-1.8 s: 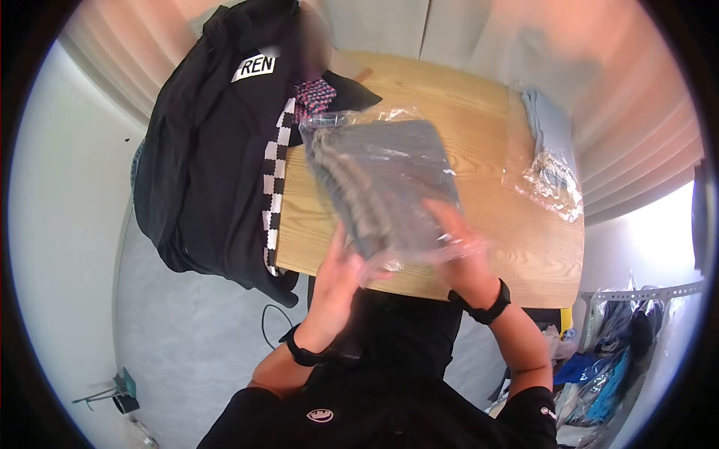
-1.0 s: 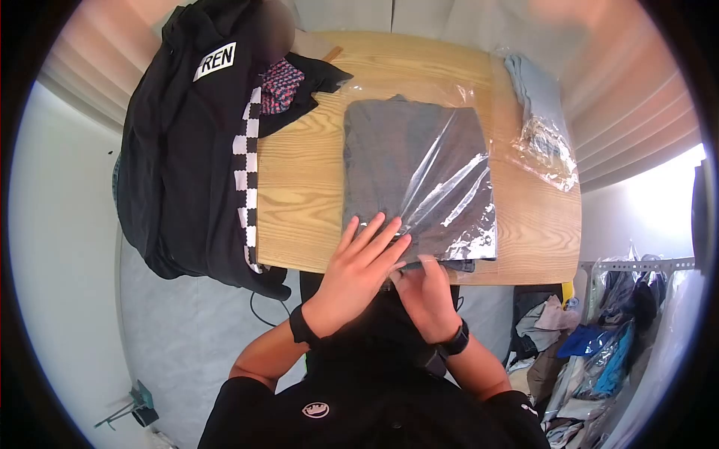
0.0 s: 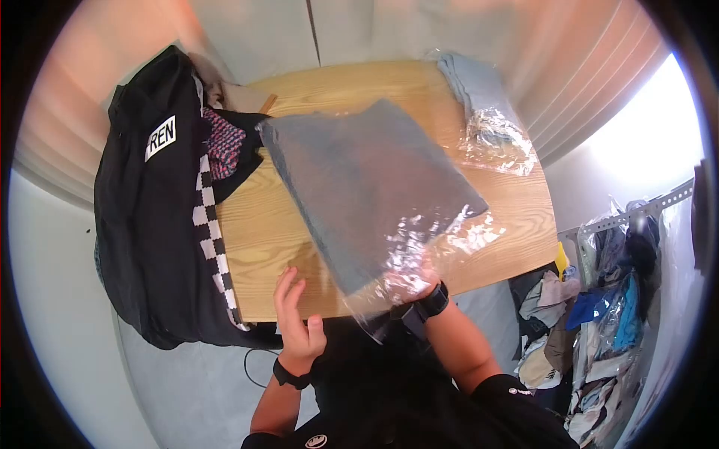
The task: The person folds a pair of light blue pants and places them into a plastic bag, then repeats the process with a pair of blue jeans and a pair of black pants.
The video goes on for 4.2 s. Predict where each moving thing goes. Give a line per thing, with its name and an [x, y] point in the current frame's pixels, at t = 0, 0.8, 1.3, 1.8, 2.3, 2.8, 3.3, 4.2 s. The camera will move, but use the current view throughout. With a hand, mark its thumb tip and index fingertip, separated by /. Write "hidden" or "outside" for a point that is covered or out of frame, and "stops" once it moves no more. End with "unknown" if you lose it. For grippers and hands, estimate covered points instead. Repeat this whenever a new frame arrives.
gray-blue jeans in clear plastic bag: [373, 193] [488, 96] [483, 101] [479, 95] stops
black pants: [152, 213] [152, 213] [152, 213] [152, 213] [152, 213] [139, 217] [317, 262] [390, 349]
left hand: [318, 311]/[301, 280] [339, 287]/[327, 270] [342, 283]/[330, 271] [330, 283]/[321, 274] [125, 168]/[106, 159] [98, 162]/[99, 155] [397, 328]/[395, 318] [168, 344]/[160, 339]
right hand: [416, 237]/[391, 224] [497, 123]/[495, 118] [492, 130]/[488, 127] [507, 142]/[499, 136] [461, 266]/[461, 258] [458, 269]/[461, 262] [402, 281]/[395, 221] [493, 290]/[496, 253]

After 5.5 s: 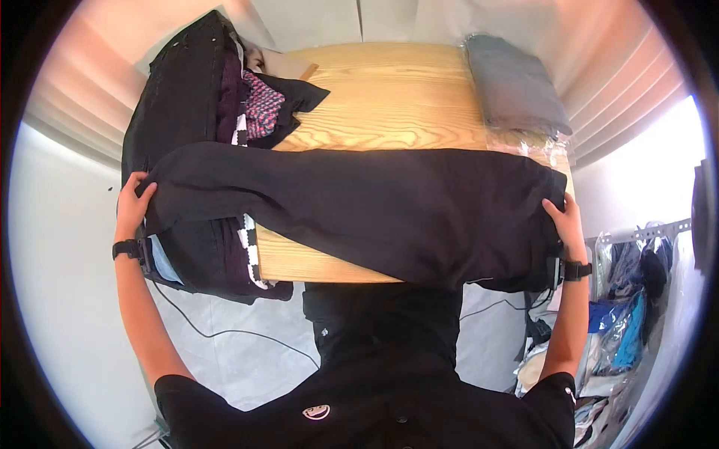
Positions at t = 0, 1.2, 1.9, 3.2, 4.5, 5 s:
black pants: [388, 208] [440, 188] [438, 181] [422, 171] [395, 214] [361, 228]
left hand: [152, 185]/[147, 174] [312, 169]/[306, 140] [347, 343]/[347, 308] [268, 99]/[267, 92] [161, 189]/[163, 188] [179, 238]/[168, 224]
right hand: [548, 198]/[556, 189] [572, 259]/[557, 254] [588, 292]/[583, 278] [594, 210]/[582, 207] [620, 201]/[614, 193] [595, 197]/[599, 193]

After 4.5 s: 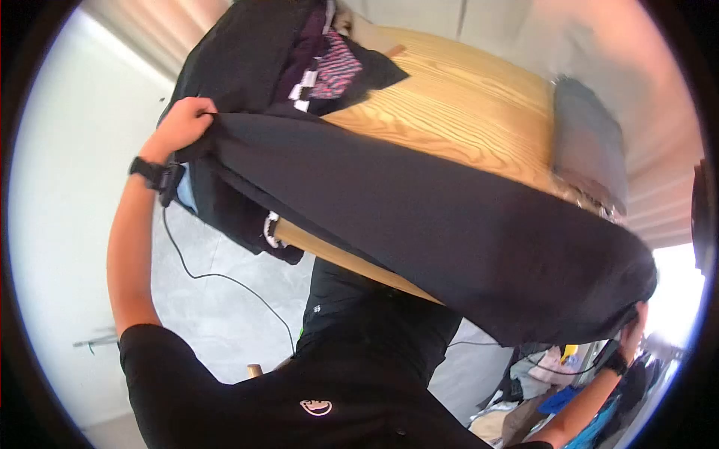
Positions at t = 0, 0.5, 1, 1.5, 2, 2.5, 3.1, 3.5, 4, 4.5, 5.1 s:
black pants: [433, 224] [383, 223] [366, 221] [382, 225] [364, 215] [385, 216] [425, 230] [402, 221] [406, 223] [458, 241] [496, 259]
left hand: [206, 115]/[208, 114] [207, 168]/[202, 151] [180, 136]/[179, 123] [219, 150]/[219, 145] [192, 134]/[195, 129] [217, 112]/[201, 122] [199, 142]/[194, 153] [193, 164]/[198, 174] [202, 178]/[224, 163] [373, 168]/[374, 180] [484, 282]/[511, 247]
right hand: [641, 302]/[639, 291] [621, 286]/[626, 284] [621, 286]/[620, 282] [618, 279]/[621, 274] [619, 280]/[620, 274] [621, 282]/[621, 283] [615, 293]/[613, 290] [604, 317]/[596, 310] [603, 327]/[600, 310] [597, 326]/[597, 314] [598, 323]/[598, 305]

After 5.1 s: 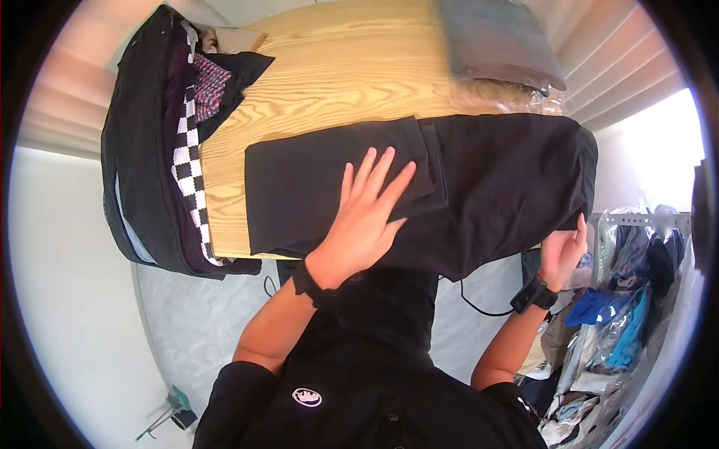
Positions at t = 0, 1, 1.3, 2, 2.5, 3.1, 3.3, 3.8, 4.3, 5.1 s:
black pants: [416, 191] [426, 187] [416, 193] [374, 187] [300, 202] [342, 193] [346, 191] [357, 195] [325, 193] [371, 167]
left hand: [402, 220]/[413, 172] [427, 238]/[429, 212] [346, 163]/[339, 137] [266, 224]/[259, 198] [241, 204]/[226, 175] [255, 174]/[253, 161] [253, 175]/[261, 146] [263, 166]/[268, 146] [247, 204]/[240, 188] [301, 197]/[289, 163]
right hand: [583, 218]/[575, 198] [582, 218]/[574, 198] [583, 217]/[576, 195] [502, 182]/[519, 136] [386, 263]/[369, 230] [467, 243]/[476, 238] [459, 253]/[466, 247] [452, 281]/[463, 279] [374, 230]/[395, 182] unknown

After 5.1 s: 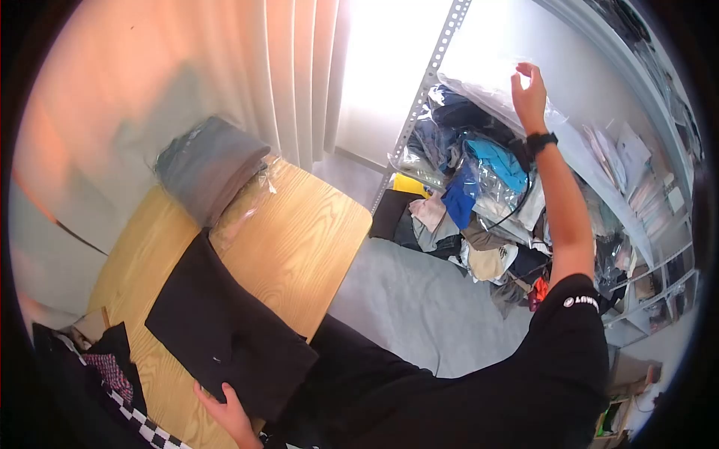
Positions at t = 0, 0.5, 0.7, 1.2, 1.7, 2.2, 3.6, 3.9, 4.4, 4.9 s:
black pants: [230, 331] [230, 330] [230, 331] [229, 330] [222, 333] [236, 377] [256, 390] [254, 394] [254, 391] [243, 384]
clear plastic bag: hidden [508, 80] [511, 81] [508, 83] [430, 188] [133, 334] [119, 370] stops
left hand: [222, 387]/[195, 376] [226, 388]/[202, 377] [226, 390]/[205, 379] [226, 388]/[206, 377] [235, 382]/[216, 379] [258, 422]/[240, 413] [249, 436]/[254, 416] [274, 432]/[245, 419] [275, 433]/[224, 420] [319, 441]/[269, 399]
right hand: [513, 76]/[517, 63] [511, 99]/[514, 91] [504, 98]/[505, 88] [523, 89]/[541, 74] [542, 212]/[567, 204] [259, 199]/[267, 154] [308, 378]/[294, 350] [296, 381]/[286, 367] [304, 393]/[290, 381] [282, 415]/[263, 390]

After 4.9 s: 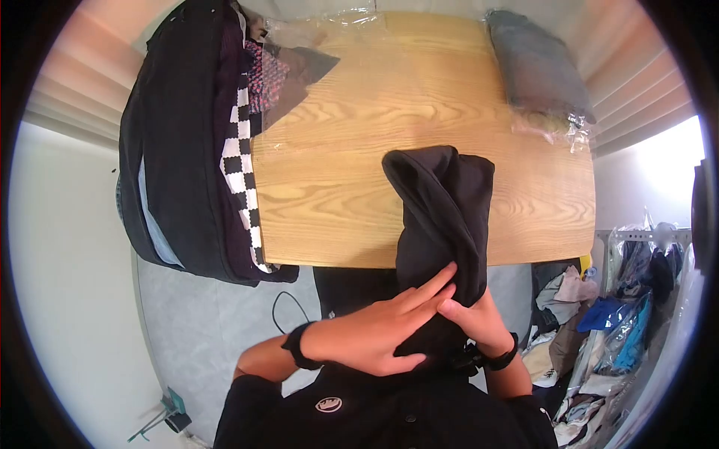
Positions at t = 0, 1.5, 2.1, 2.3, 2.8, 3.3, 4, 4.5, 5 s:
black pants: [442, 241] [365, 189] [374, 165] [383, 164] [395, 138] [380, 131] [367, 136] [367, 127] [380, 116]
clear plastic bag: [320, 72] [307, 64] [343, 52] [355, 52] [356, 46] [351, 53] [351, 57] [349, 59] [343, 50]
left hand: [420, 352]/[454, 283] [290, 115]/[292, 109] [307, 136]/[303, 102] [318, 140]/[320, 111] [321, 130]/[328, 119] [319, 128]/[326, 121] [323, 135]/[339, 120] [327, 134]/[350, 133] [327, 137]/[346, 131]
right hand: [438, 304]/[439, 263] [366, 236]/[372, 208] [372, 201]/[382, 180] [383, 195]/[392, 173] [387, 138]/[414, 111] [432, 185]/[450, 160] [425, 178]/[395, 162] [431, 161]/[403, 141] [439, 161]/[418, 146]

